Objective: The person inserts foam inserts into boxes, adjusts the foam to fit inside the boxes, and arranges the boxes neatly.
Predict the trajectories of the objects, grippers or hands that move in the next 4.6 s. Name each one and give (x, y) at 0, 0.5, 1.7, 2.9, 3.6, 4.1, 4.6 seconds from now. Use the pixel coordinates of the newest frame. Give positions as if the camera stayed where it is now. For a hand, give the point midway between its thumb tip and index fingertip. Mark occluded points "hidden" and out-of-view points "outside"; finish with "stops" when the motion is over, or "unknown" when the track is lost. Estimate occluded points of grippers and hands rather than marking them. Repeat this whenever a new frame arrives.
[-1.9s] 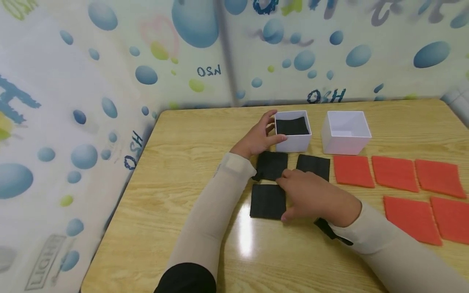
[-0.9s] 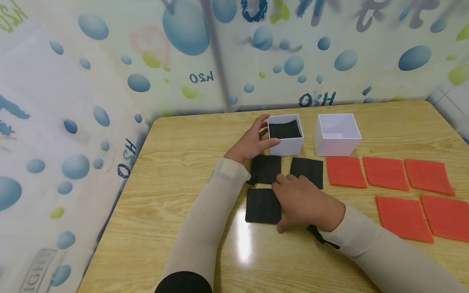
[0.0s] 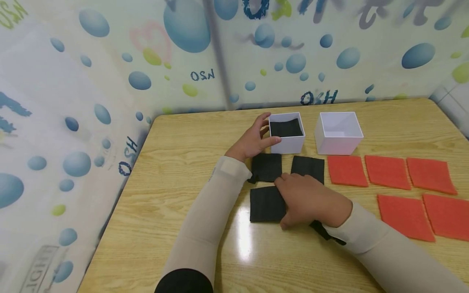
black foam square: (267, 204) (274, 200) (287, 154) (290, 122) (286, 122) stops
right hand: (275, 207) (279, 196) (295, 149) (297, 119) (292, 118) stops

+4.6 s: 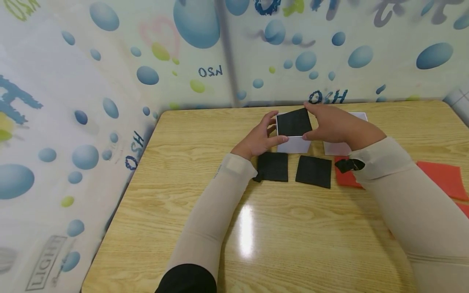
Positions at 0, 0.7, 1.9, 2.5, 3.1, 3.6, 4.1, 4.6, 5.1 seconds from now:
right hand: (299, 119) (292, 138) (288, 144) (287, 144) (284, 142) (283, 138) (281, 150) (281, 172) (280, 173)

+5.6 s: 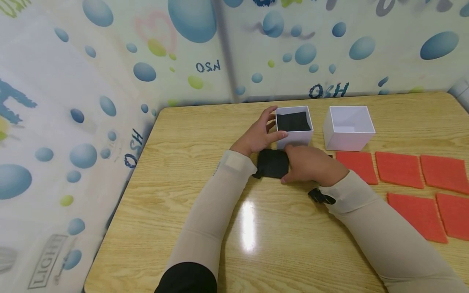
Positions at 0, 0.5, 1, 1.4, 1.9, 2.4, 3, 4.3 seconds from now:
black foam square: (273, 164) (273, 164) (273, 164) (273, 164) (272, 163) (272, 162) (277, 160) (302, 120)
right hand: (280, 170) (281, 171) (281, 168) (278, 166) (277, 165) (276, 165) (279, 160) (306, 116)

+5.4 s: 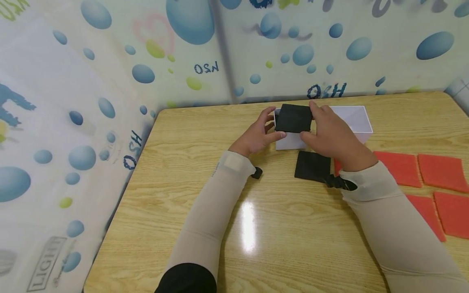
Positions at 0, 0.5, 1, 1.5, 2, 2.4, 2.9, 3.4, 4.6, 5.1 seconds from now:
right hand: (303, 115) (304, 116) (303, 119) (300, 120) (285, 133) (285, 136) (286, 136) (288, 137) (311, 150) (315, 167)

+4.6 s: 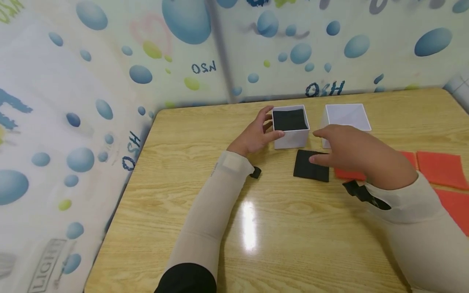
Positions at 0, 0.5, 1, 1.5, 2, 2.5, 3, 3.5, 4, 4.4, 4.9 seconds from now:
black foam square: (311, 166) (311, 164) (310, 164) (309, 164) (309, 164) (310, 161) (305, 160) (300, 146) (297, 133) (296, 121) (293, 116)
right hand: (309, 149) (314, 166) (316, 173) (317, 173) (319, 171) (316, 163) (308, 156) (303, 143) (303, 133) (301, 124) (297, 115)

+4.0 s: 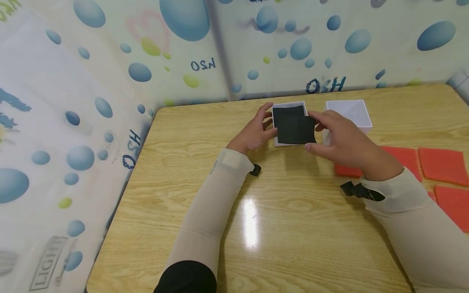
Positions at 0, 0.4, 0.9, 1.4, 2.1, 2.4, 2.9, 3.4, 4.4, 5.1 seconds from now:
black foam square: (296, 130) (295, 119) (292, 113) (290, 112) (290, 112) (290, 115) stops
right hand: (302, 130) (301, 121) (297, 112) (297, 109) (296, 109) (296, 111) (281, 127) (281, 133) stops

